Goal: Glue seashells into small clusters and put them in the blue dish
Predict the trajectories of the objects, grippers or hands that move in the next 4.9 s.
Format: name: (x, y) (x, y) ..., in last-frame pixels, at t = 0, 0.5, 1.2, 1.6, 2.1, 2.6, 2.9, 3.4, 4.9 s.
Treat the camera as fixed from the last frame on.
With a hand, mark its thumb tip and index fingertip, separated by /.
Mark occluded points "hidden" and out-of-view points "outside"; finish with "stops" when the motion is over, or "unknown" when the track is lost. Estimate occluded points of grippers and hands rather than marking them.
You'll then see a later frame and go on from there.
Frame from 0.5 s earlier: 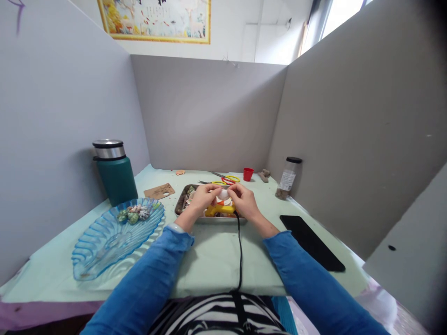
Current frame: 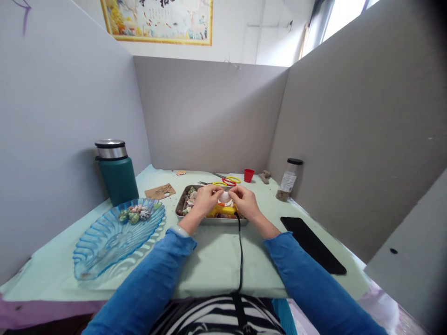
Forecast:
left hand: (221, 192)/(224, 192) (224, 195)/(222, 187) (225, 197)/(227, 189) (224, 198)/(229, 188) (224, 201)/(230, 191) (226, 191)/(229, 183) (228, 192)/(229, 189) (226, 188)/(224, 191) (227, 188)/(224, 193)

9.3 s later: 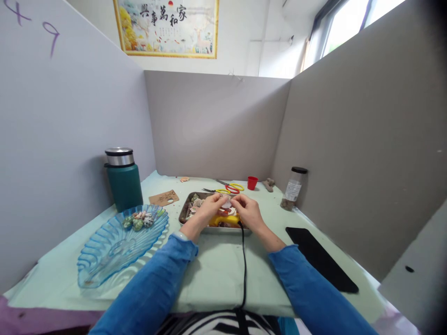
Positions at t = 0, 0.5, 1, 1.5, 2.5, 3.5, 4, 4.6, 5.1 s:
white seashell cluster: (226, 203) (224, 203) (226, 202) (224, 200) (212, 193) stops
yellow hot glue gun: (226, 220) (226, 220) (226, 220) (226, 220) (233, 191) hidden hidden (230, 196) (230, 196)
left hand: (231, 194)/(229, 200) (228, 192)/(224, 200) (231, 195)/(226, 201) (230, 196)/(225, 200) (215, 193)/(213, 193) stops

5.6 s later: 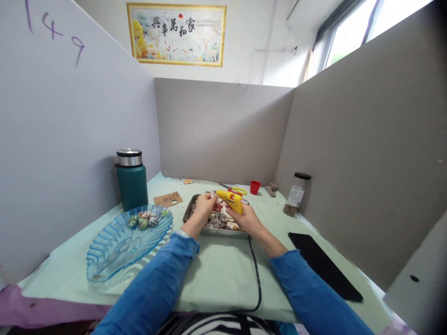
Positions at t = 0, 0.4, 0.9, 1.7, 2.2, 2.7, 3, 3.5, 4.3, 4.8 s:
yellow hot glue gun: (232, 200) (233, 199) (232, 199) (232, 199) (232, 200) (233, 199) (233, 200) (231, 200) (237, 198) (230, 215)

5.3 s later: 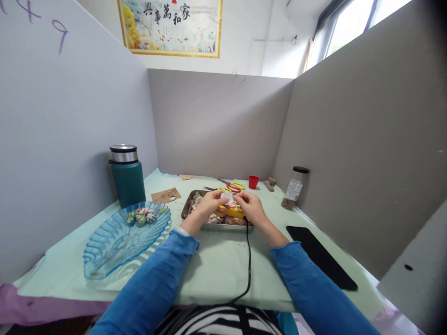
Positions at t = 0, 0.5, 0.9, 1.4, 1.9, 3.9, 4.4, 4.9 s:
white seashell cluster: (227, 198) (227, 201) (227, 201) (227, 201) (224, 203) (216, 203) stops
left hand: (234, 199)/(232, 198) (232, 195)/(229, 199) (231, 196)/(228, 201) (233, 196)/(229, 197) (230, 195)/(228, 202) (219, 199)/(219, 204) stops

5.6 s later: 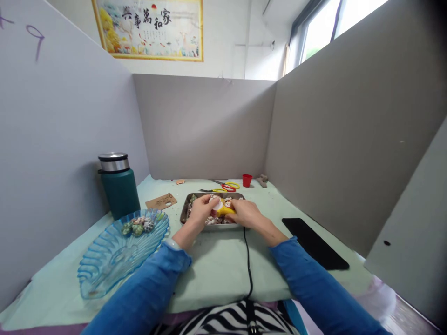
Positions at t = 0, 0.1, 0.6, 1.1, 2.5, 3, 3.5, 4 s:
right hand: (229, 217)/(232, 211) (228, 216)/(232, 211) (231, 215)/(239, 215) (229, 215)/(235, 211) (232, 215)/(232, 213) (225, 194)/(226, 201) stops

